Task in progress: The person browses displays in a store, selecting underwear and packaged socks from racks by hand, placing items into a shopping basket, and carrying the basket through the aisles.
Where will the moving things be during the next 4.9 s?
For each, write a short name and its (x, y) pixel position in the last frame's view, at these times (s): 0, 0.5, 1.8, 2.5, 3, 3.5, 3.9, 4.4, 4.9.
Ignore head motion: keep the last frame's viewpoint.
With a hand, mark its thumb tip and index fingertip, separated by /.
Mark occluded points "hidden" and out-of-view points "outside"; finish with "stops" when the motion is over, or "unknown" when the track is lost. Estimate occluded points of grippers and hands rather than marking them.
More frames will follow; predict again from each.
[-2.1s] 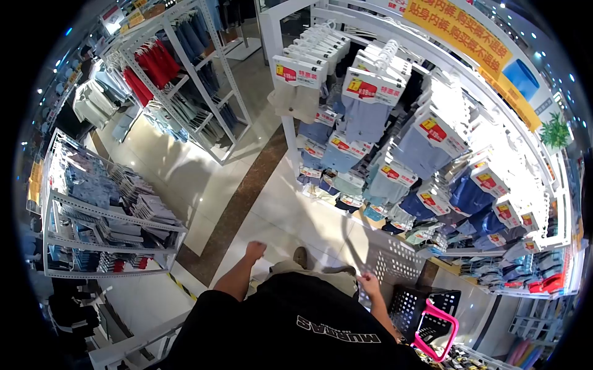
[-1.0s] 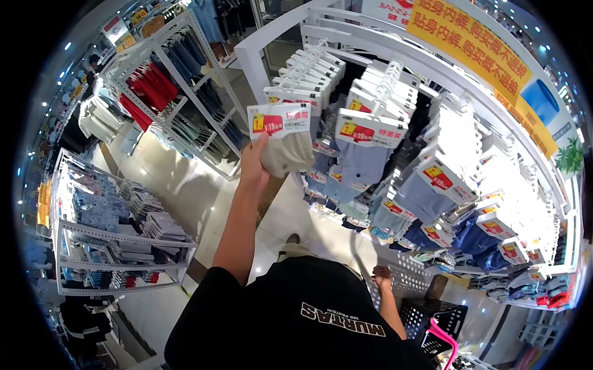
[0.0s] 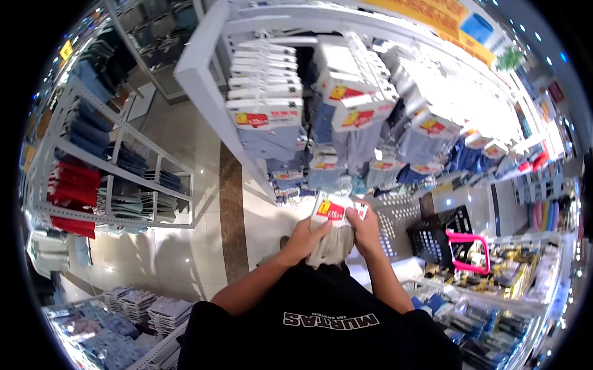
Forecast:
beige underwear pack: (334, 227) (333, 216) (309, 211) (271, 139) stops
gray-blue underwear pack: (284, 155) (284, 155) (284, 155) (284, 155) (284, 155) (284, 155) (297, 172) (298, 195) (299, 197)
left hand: (329, 222)/(331, 217) (315, 229)/(325, 227) (275, 216)/(289, 214) (274, 198)/(273, 193) (285, 163)/(283, 154) (271, 157)/(266, 150) (275, 167)/(273, 160) (279, 183)/(276, 175) (278, 183)/(279, 176)
right hand: (348, 208)/(350, 200) (356, 193)/(346, 189) (320, 194)/(317, 189) (284, 148)/(291, 136) (324, 244)/(331, 236) (327, 230)/(331, 223) (329, 227)/(332, 220) (325, 222)/(326, 219) (326, 221)/(326, 219)

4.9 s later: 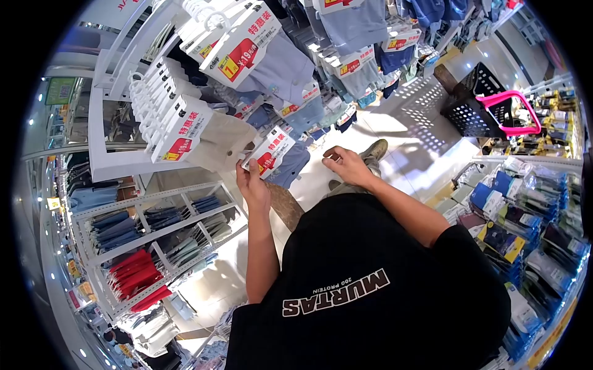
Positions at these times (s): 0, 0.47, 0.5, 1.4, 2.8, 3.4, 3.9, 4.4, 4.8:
gray-blue underwear pack: (280, 157) (273, 157) (273, 158) (327, 161) (260, 124) (261, 135) (259, 119) stops
steel-blue underwear pack: (304, 108) (304, 108) (304, 108) (304, 108) (304, 108) (304, 108) (304, 108) (303, 114) (318, 135)
left hand: (250, 160)/(249, 152) (250, 161)/(248, 154) (250, 161)/(248, 154) (313, 173)/(325, 167) (243, 148)/(238, 143) (239, 154)/(236, 150) (315, 176)/(315, 172) (307, 177)/(309, 175) (280, 162)/(282, 158)
right hand: (324, 161)/(327, 157) (325, 156)/(326, 154) (325, 157)/(327, 154) (334, 129)/(324, 135) (270, 123)/(267, 115) (275, 138)/(278, 125) (309, 98)/(318, 78) (308, 106)/(311, 99) (318, 112)/(315, 110)

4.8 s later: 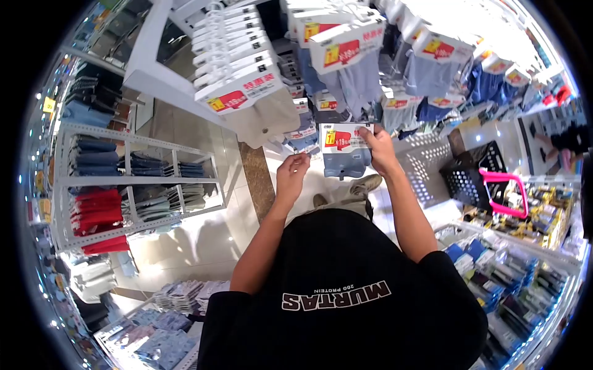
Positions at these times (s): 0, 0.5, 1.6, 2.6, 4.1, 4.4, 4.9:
steel-blue underwear pack: (345, 150) (326, 149) (300, 136) (300, 125) stops
left hand: (306, 159)/(307, 156) (304, 151)/(292, 138) (283, 140)/(264, 125) (334, 218)/(332, 214) (415, 226)/(406, 230) (424, 210)/(421, 209) (438, 212)/(431, 208)
right hand: (360, 130)/(356, 127) (339, 135)/(341, 133) (306, 126)/(308, 119) (389, 225)/(395, 226) (416, 206)/(415, 206) (418, 195)/(418, 196) (467, 97)/(464, 84)

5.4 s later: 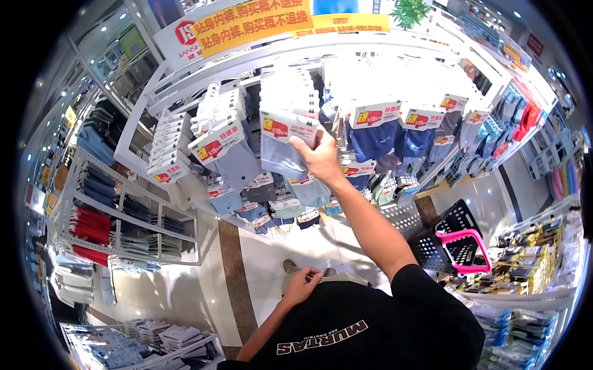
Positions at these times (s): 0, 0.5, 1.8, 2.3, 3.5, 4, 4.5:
light lavender-blue underwear pack: (288, 142) (305, 188) (307, 140) (292, 142) stops
left hand: (320, 275)/(319, 274) (303, 248)/(298, 233) (322, 270)/(323, 271) (317, 272)/(317, 273) (352, 260)/(350, 260) (388, 226)/(385, 228) (388, 211)/(386, 211)
right hand: (292, 138)/(298, 129) (321, 165)/(316, 157) (325, 119)/(325, 110) (320, 192)/(320, 190) (366, 252)/(367, 252) (438, 144)/(439, 141) (419, 124)/(420, 117)

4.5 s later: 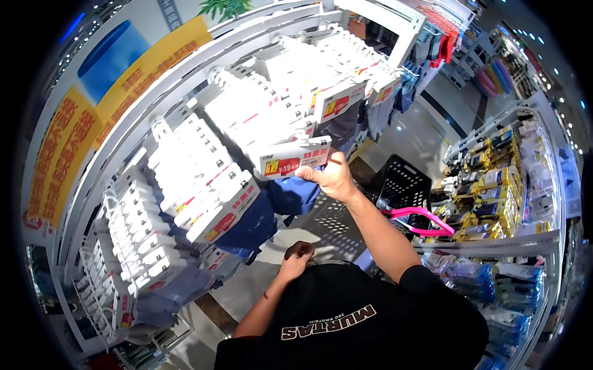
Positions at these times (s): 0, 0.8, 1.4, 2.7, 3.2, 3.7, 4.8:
navy underwear pack: (294, 176) (307, 168) (307, 168) (307, 168) hidden hidden hidden
black shopping basket with pink handle: (404, 192) (404, 192) (403, 195) (404, 165) (415, 159) (417, 159) (420, 149)
left hand: (312, 250)/(311, 248) (321, 244)/(320, 245) (391, 222)/(387, 223) (438, 167)/(436, 162) (437, 143)/(437, 139) (442, 139)/(441, 135) (448, 128)/(447, 126)
right hand: (295, 172)/(296, 153) (405, 188)/(412, 183) (447, 204)/(447, 207) (447, 159)/(447, 162) (448, 139)/(448, 145) (450, 136)/(450, 141) (459, 131)/(458, 129)

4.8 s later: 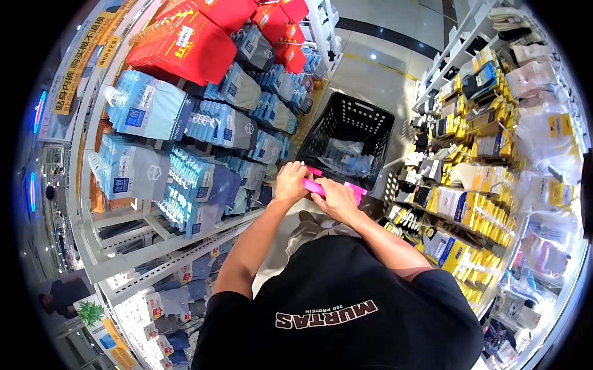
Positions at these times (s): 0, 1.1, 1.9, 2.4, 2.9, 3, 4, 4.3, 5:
black shopping basket with pink handle: (347, 142) (361, 110) (357, 57) (343, 56) (346, 57) (348, 52) (347, 43) stops
red underwear pack: (199, 51) (199, 51) (199, 51) (199, 51) (201, 45) (201, 47) (295, 97) (300, 87) (304, 86)
left hand: (310, 176)/(305, 175) (326, 136)/(324, 132) (345, 84)/(344, 78) (258, 89)/(252, 89) (192, 46)/(177, 56) (187, 49)/(188, 48) (276, 93)/(283, 91) (305, 96)/(312, 99) (294, 86)/(311, 90)
right hand: (314, 196)/(319, 184) (332, 146)/(338, 139) (347, 82)/(355, 77) (353, 69)/(360, 63) (359, 63)/(364, 60) (360, 62)/(365, 59) (287, 73)/(289, 74) (285, 63)/(280, 58) (314, 92)/(305, 82)

